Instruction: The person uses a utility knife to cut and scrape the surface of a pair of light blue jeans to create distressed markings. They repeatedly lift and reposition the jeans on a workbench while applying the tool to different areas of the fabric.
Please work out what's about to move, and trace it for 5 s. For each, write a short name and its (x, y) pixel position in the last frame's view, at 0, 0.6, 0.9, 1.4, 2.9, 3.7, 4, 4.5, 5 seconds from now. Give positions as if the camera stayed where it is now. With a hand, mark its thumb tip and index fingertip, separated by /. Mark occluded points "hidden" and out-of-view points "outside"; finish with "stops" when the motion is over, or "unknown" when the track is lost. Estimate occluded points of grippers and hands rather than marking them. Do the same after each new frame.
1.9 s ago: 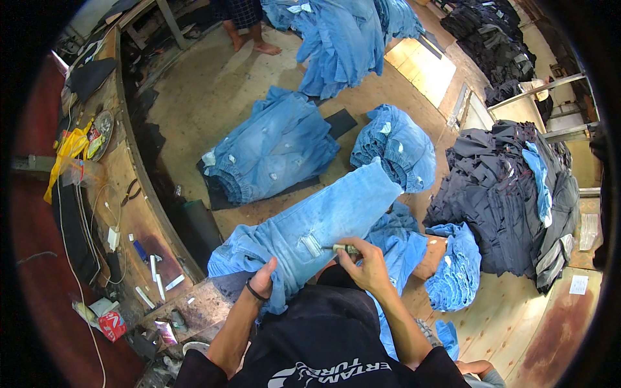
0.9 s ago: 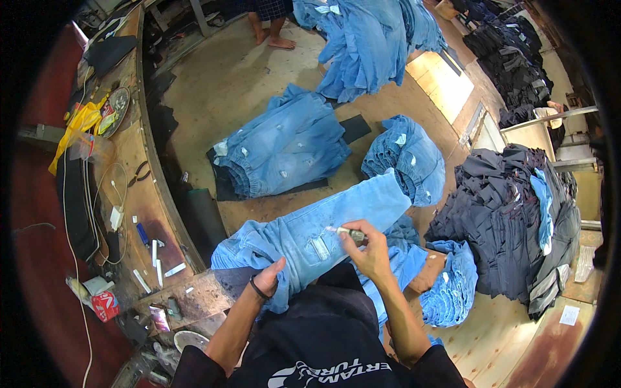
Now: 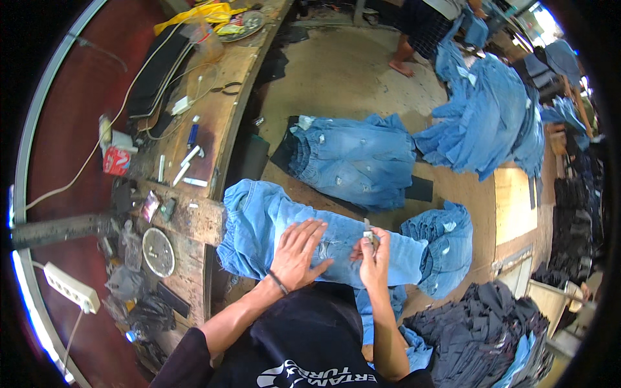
short knife with gray wrapped handle: (368, 234) (339, 239) (395, 223) (346, 249) (331, 248) (344, 247) (337, 246) (319, 251) (313, 252)
left hand: (320, 260)/(308, 221) (323, 272)/(300, 216) (332, 246)/(331, 229) (328, 228)/(325, 224) (323, 230)/(319, 225) (313, 238)/(316, 227) (315, 235)/(316, 232) (307, 234)/(308, 233) (303, 237)/(301, 238)
right hand: (365, 239)/(367, 231) (350, 221)/(348, 216) (391, 227)/(395, 220) (341, 246)/(340, 245) (325, 242)/(328, 242) (340, 243)/(341, 241) (332, 245)/(335, 243) (313, 246)/(321, 243) (305, 248)/(312, 244)

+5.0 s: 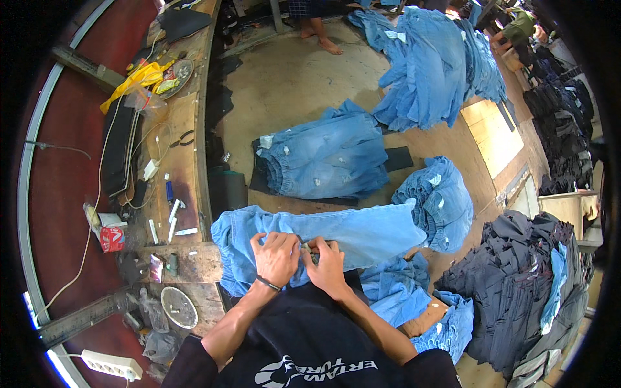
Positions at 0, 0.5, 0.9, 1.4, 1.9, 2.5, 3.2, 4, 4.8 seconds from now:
light blue jeans: (315, 241) (317, 241) (317, 245) (320, 243) (325, 238) (420, 177) (312, 247) (305, 251) hidden
short knife with gray wrapped handle: (311, 253) (314, 256) (348, 233) (413, 215) (434, 211) (520, 128) (357, 266) (339, 248) (244, 240)
left hand: (296, 244)/(294, 245) (292, 245)/(289, 244) (299, 246)/(295, 240) (264, 204)/(257, 177) (254, 282)/(235, 279) (355, 211)/(350, 210) (241, 265)/(236, 264) (324, 206)/(312, 211) unknown
right hand: (302, 253)/(308, 247) (307, 255)/(313, 248) (343, 235)/(344, 234) (404, 215)/(409, 208) (428, 208)/(430, 215) (510, 119)/(509, 116) (356, 257)/(364, 252) (331, 246)/(337, 239) (181, 242)/(176, 230)

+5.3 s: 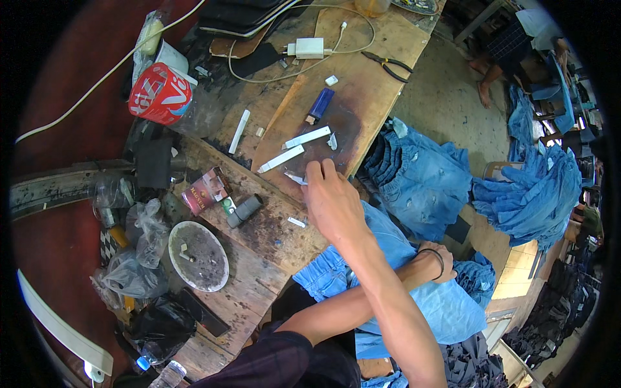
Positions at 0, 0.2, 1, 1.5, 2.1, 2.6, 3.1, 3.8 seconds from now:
light blue jeans: hidden hidden hidden (392, 286) (401, 281) (398, 276) stops
short knife with gray wrapped handle: (335, 207) (310, 183) (316, 179) stops
white utility knife: (299, 179) (297, 191) (281, 225) (443, 294) (420, 314) (398, 307) (396, 301) (388, 313)
right hand: (310, 189)/(316, 181) (302, 197)/(312, 185) (293, 218)/(295, 199) (428, 291)/(436, 282) (412, 312)/(423, 305) (393, 301)/(410, 292) (391, 295)/(406, 285) (383, 308)/(396, 296)

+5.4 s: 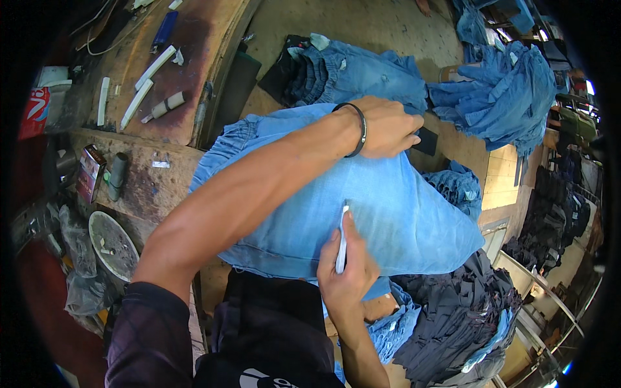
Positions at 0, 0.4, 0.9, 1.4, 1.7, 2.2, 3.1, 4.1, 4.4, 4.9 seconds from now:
light blue jeans: (335, 198) (335, 196) (336, 197) (334, 197) (337, 196) (336, 196) (339, 197) (358, 220) (350, 220) (384, 228)
white utility knife: (343, 240) (348, 234) (345, 253) (339, 264) (348, 234) (351, 240) (343, 257) (453, 236) (438, 241) (444, 246)
left hand: (417, 139)/(401, 133) (414, 140)/(399, 132) (410, 141)/(398, 133) (413, 140)/(399, 132) (412, 138)/(398, 132) (411, 139)/(398, 132) (408, 140)/(395, 134) (348, 185)/(353, 154) (273, 213)/(267, 165) (291, 214)/(268, 158)
right hand: (334, 235)/(349, 216) (339, 228)/(356, 208) (334, 249)/(348, 231) (333, 254)/(350, 234) (340, 230)/(355, 210) (340, 237)/(359, 217) (335, 249)/(350, 229) (451, 236)/(461, 229) (435, 240)/(445, 232) (441, 246)/(443, 241)

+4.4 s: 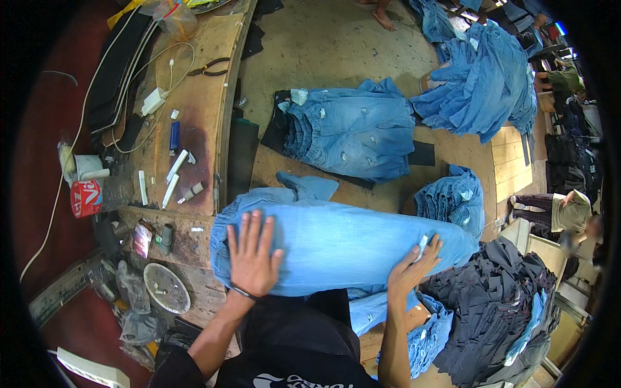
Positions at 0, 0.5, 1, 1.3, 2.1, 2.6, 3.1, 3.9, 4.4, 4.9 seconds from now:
light blue jeans: (332, 246) (361, 248) (361, 250) (348, 245) (351, 241) (347, 242) stops
white utility knife: (420, 248) (430, 251) (432, 268) (382, 268) (376, 259) (378, 262) (382, 257) (382, 254) (380, 282) (383, 257)
left hand: (276, 250)/(266, 219) (289, 249)/(264, 215) (329, 233)/(313, 197) (390, 223)/(361, 207) (393, 210)/(367, 207) stops
right hand: (416, 248)/(425, 239) (427, 252)/(430, 247) (423, 267)/(427, 262) (380, 266)/(385, 258) (373, 259)/(382, 244) (374, 265)/(380, 248) (378, 256)/(388, 239) (378, 257)/(386, 240) (376, 278)/(384, 261) (378, 262)/(385, 246)

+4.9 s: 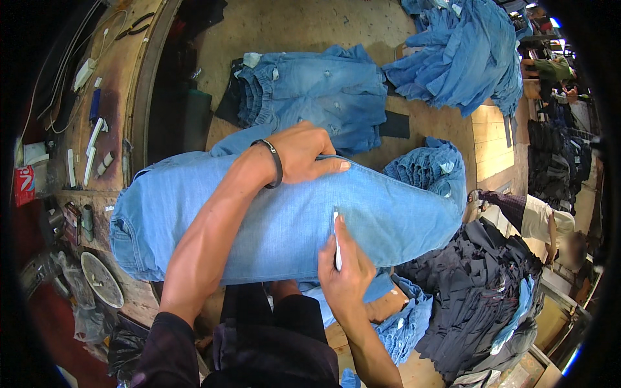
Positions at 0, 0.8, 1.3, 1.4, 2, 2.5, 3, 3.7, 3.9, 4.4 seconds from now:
light blue jeans: (285, 219) (287, 219) (286, 219) (286, 219) (287, 219) (286, 219) (283, 222) (247, 227) (260, 224) (295, 229)
short knife with gray wrapped handle: (105, 164) (105, 164) (105, 164) (105, 164) (105, 164) (105, 164) (105, 164) (105, 164) (109, 168) (373, 156)
white utility knife: (337, 240) (337, 273) (339, 263) (340, 274) (342, 272) (341, 261) (376, 280) (100, 146) (104, 136) (104, 136)
left hand: (347, 169)/(317, 166) (346, 168)/(317, 165) (346, 168)/(316, 165) (347, 169)/(317, 165) (347, 168)/(314, 166) (347, 167)/(313, 166) (335, 163)/(308, 159) (156, 226)/(142, 216) (166, 223)/(160, 222) (202, 188)/(203, 162)
right hand: (331, 247)/(339, 224) (333, 266)/(342, 243) (334, 261)/(343, 240) (335, 266)/(345, 245) (337, 265)/(346, 245) (336, 256)/(347, 234) (366, 278)/(373, 267) (116, 144)/(112, 135) (126, 167)/(118, 153) (355, 164)/(361, 156)

